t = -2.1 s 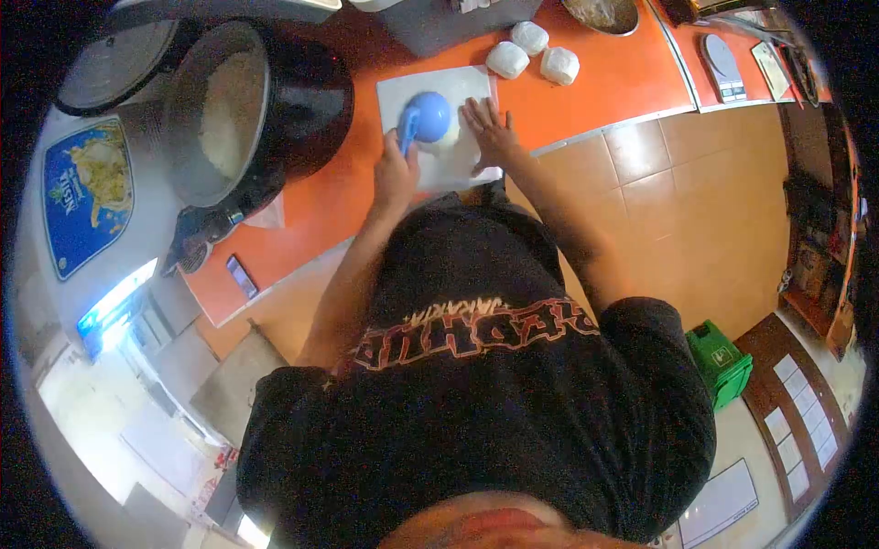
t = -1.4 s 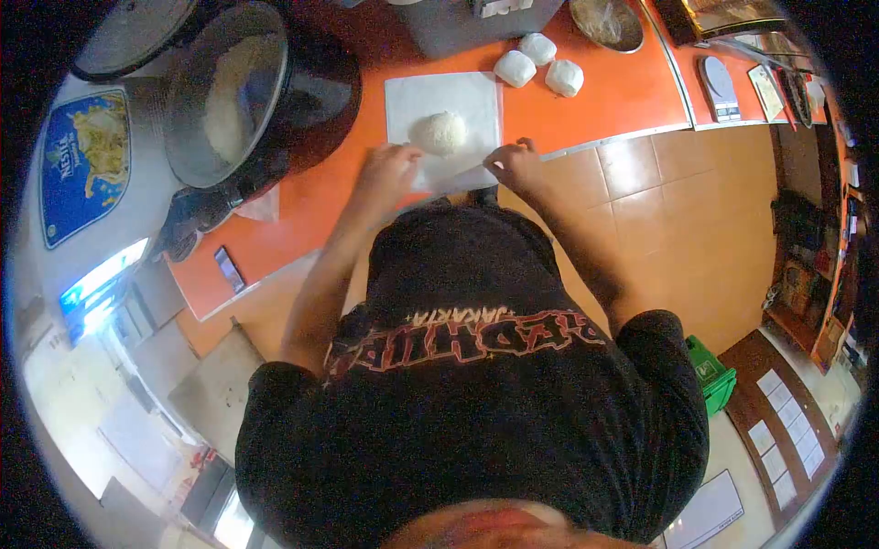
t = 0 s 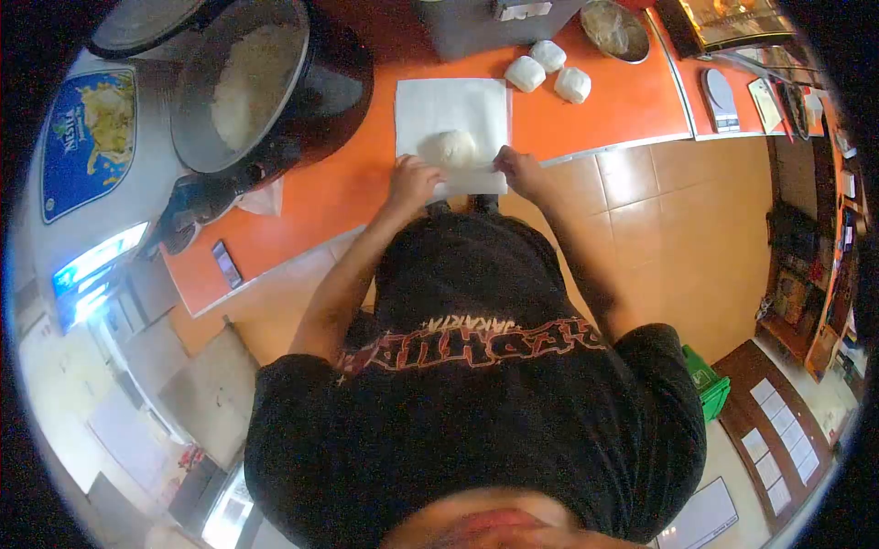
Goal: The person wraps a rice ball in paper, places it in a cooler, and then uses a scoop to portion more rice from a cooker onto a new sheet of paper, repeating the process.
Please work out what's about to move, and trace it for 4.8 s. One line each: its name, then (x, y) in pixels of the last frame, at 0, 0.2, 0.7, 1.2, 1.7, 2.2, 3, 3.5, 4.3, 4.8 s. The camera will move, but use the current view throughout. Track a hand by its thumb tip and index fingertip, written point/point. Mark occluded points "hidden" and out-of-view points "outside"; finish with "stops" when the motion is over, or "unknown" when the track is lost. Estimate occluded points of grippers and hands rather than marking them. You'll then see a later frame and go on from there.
rice ball with white paper wrapper: (452, 147) (451, 148) (452, 146) (453, 146) (454, 142) (454, 142) (454, 141) (453, 143) (447, 154) (444, 164)
left hand: (440, 177)/(440, 175) (441, 166)/(437, 166) (442, 152)/(430, 151) (414, 166)/(404, 156) (428, 118)/(422, 104) (434, 110)/(428, 99) (441, 122)/(438, 121) (435, 171)/(436, 167) (431, 178)/(433, 172) (402, 143)/(397, 158)
right hand: (501, 163)/(500, 163) (497, 156)/(496, 153) (509, 153)/(520, 138) (463, 198)/(450, 161) (467, 203)/(456, 172) (463, 201)/(451, 176) (467, 204)/(451, 176) (488, 142)/(480, 122) (450, 140)/(451, 134) (455, 173)/(457, 166)

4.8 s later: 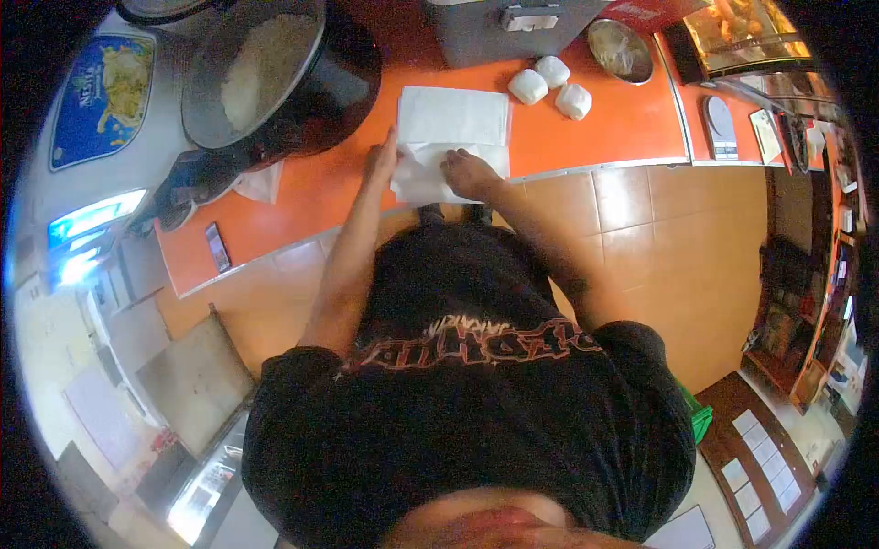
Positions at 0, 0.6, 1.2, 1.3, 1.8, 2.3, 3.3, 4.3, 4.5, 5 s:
blue plastic rice scoop: hidden hidden hidden hidden hidden hidden hidden outside outside (282, 14)
rice ball with white paper wrapper: (439, 167) (443, 165) (449, 159) (448, 159) (452, 159) (450, 160) (426, 146) outside outside outside
left hand: (401, 143)/(395, 158) (432, 182)/(427, 172) (429, 170)/(426, 163) (428, 166)/(423, 158) (431, 164)/(428, 160) (428, 163)/(422, 164) (414, 154)/(404, 138) (390, 134)/(384, 117) (377, 143)/(372, 122) (261, 67)/(259, 71)
right hand: (449, 177)/(452, 170) (458, 184)/(458, 169) (476, 166)/(478, 163) (475, 164)/(478, 160) (472, 164)/(473, 159) (476, 163)/(479, 160) (439, 139)/(439, 136) outside (498, 1)/outside outside

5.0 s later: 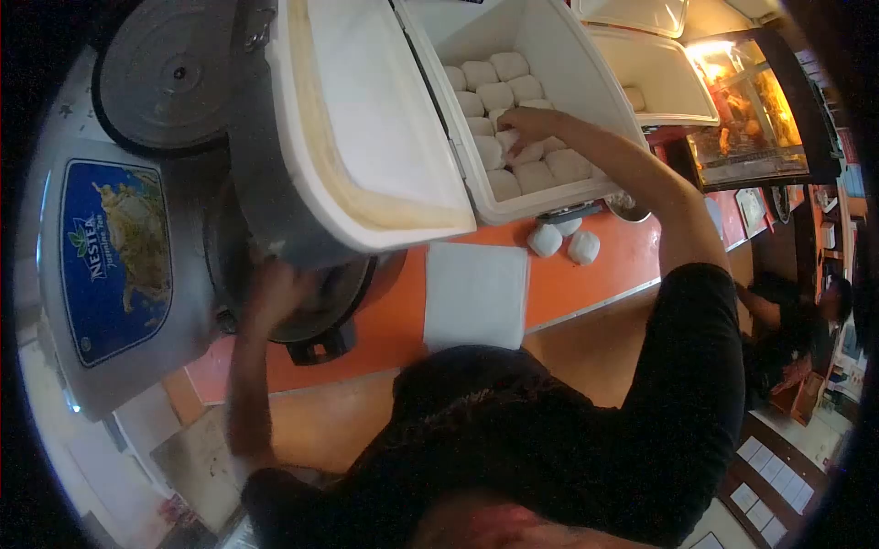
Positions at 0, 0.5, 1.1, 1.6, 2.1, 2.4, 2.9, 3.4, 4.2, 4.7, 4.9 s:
blue plastic rice scoop: (335, 235) (332, 220) (334, 201) (332, 247) (326, 203) (364, 234) (348, 253) (342, 234) (441, 287) (466, 294) (460, 291)
rice ball with white paper wrapper: (508, 143) (515, 119) (515, 119) (515, 119) (515, 119) (515, 119) (515, 119) (515, 119) hidden hidden hidden
left hand: (311, 274)/(304, 268) (324, 239)/(324, 225) (328, 205)/(327, 193) (331, 247)/(323, 259) (316, 225)/(313, 222) (346, 252)/(348, 252) (336, 284)/(333, 283) (320, 267)/(321, 264) (439, 314)/(435, 314) (459, 323)/(451, 314) (456, 325)/(441, 314)
right hand: (512, 158)/(501, 129) (527, 118)/(523, 91) (366, 301)/(383, 232) (361, 317)/(377, 233) (374, 309)/(383, 234) (377, 312)/(383, 234) (374, 320)/(378, 234) (380, 312)/(382, 240) (497, 340)/(500, 287) stops

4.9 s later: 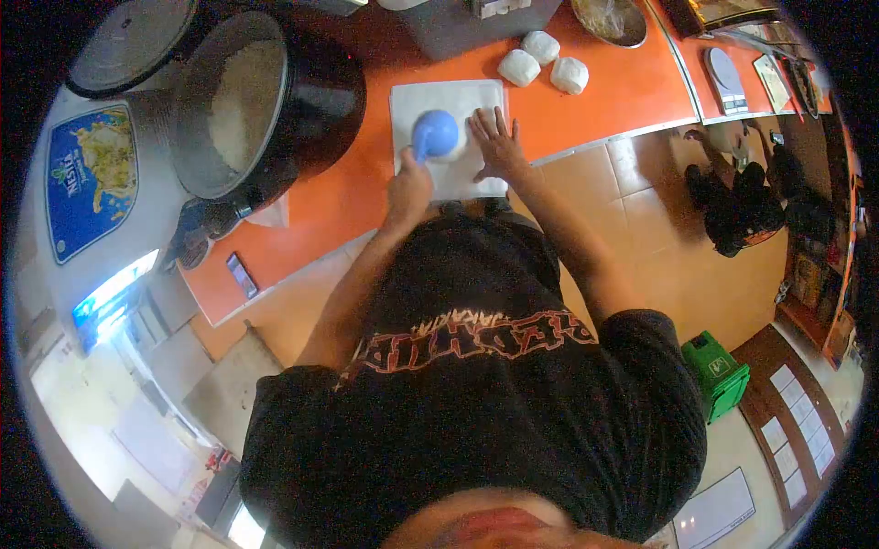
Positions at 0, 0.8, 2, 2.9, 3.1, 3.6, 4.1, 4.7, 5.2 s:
blue plastic rice scoop: (433, 136) (255, 107) stops
rice ball with white paper wrapper: (448, 140) (448, 140) (450, 153) (451, 139) (451, 135) (450, 147) (447, 153) (439, 163) (439, 166)
left hand: (423, 163)/(406, 155) (419, 191)/(420, 177) (439, 145)/(423, 147) (425, 110)/(420, 98) (428, 117)/(423, 106) (433, 171)/(431, 170) (427, 178)/(428, 173) (410, 152)/(409, 149) (384, 153)/(384, 146)
right hand: (479, 180)/(472, 117) (494, 187)/(491, 176) (476, 160)/(480, 143) (463, 199)/(445, 161) (460, 198)/(442, 162) (485, 127)/(480, 111) (459, 138)/(458, 134) (451, 165)/(454, 158) (453, 164)/(451, 157)

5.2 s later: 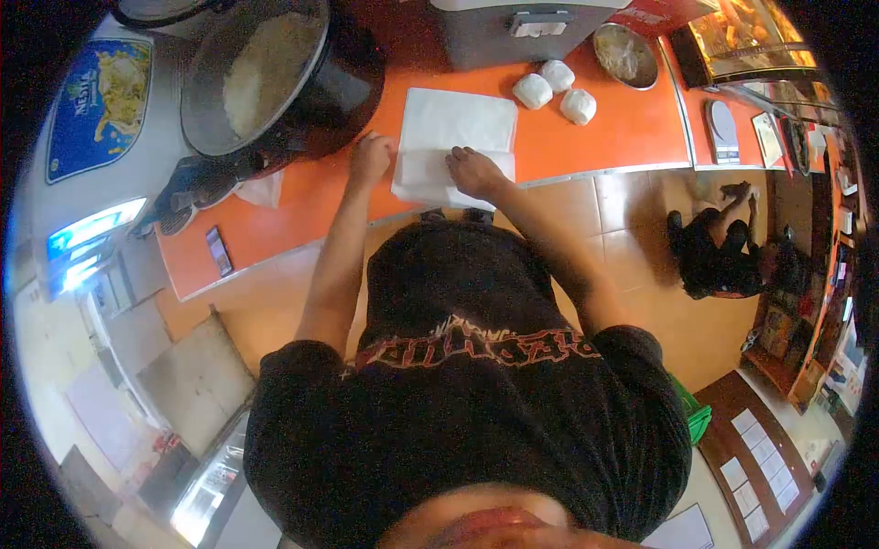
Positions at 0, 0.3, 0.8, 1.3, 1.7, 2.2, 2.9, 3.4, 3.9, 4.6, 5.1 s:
rice ball with white paper wrapper: (439, 172) (448, 172) (455, 165) (451, 163) (453, 165) (450, 165) (440, 153) (446, 161) (443, 147) (514, 35) outside
left hand: (388, 149)/(390, 142) (437, 173)/(436, 166) (434, 181)/(434, 172) (431, 163)/(428, 158) (434, 180)/(433, 176) (432, 176)/(422, 170) (425, 163)/(421, 148) (423, 172)/(418, 163) (419, 152)/(405, 138) (384, 140)/(379, 129) (342, 200)/(339, 198)
right hand: (455, 171)/(454, 164) (457, 173)/(458, 168) (481, 174)/(480, 167) (478, 165)/(482, 157) (476, 178)/(480, 175) (466, 166)/(477, 163) (453, 134)/(446, 132) (456, 133)/(436, 145) (457, 116)/(433, 127) (511, 55)/(529, 16) outside

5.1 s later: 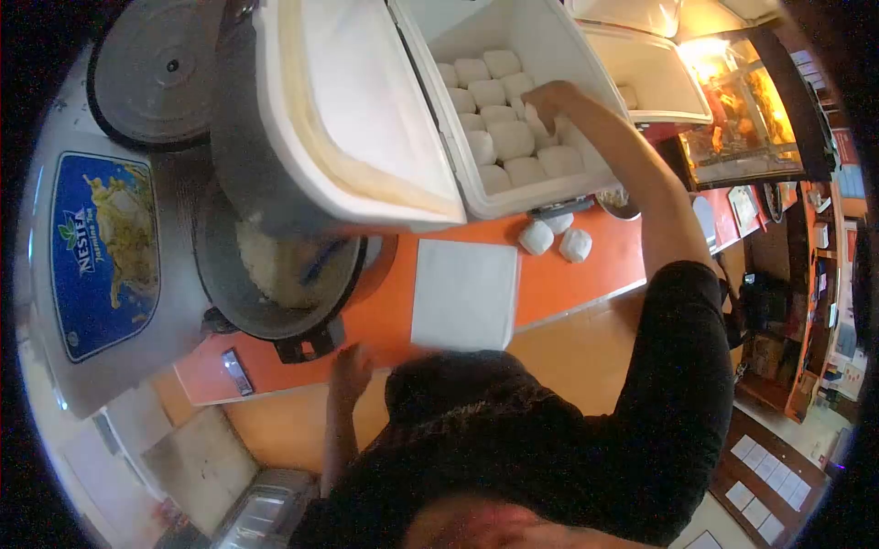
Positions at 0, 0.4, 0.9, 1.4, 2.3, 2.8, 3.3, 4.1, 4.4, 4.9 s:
blue plastic rice scoop: (321, 257) (329, 237) (336, 221) (292, 185) (331, 238) (335, 216) (299, 177) (348, 240) (334, 251) (321, 227)
rice ball with white paper wrapper: (541, 118) (546, 132) (532, 135) hidden hidden hidden hidden hidden hidden hidden
left hand: (370, 356)/(366, 351) (297, 363)/(303, 351) (318, 243)/(317, 240) (275, 217)/(266, 199) (311, 266)/(315, 264) (315, 232)/(307, 233) (278, 212)/(278, 207) (325, 255)/(323, 254) (325, 277)/(324, 284) (316, 246)/(313, 252)
right hand: (554, 138)/(527, 113) (564, 147)/(530, 126) (577, 168)/(571, 171) (377, 292)/(381, 249) (344, 297)/(364, 223) (355, 289)/(361, 224) (360, 286)/(370, 222) (356, 293)/(367, 225) stops

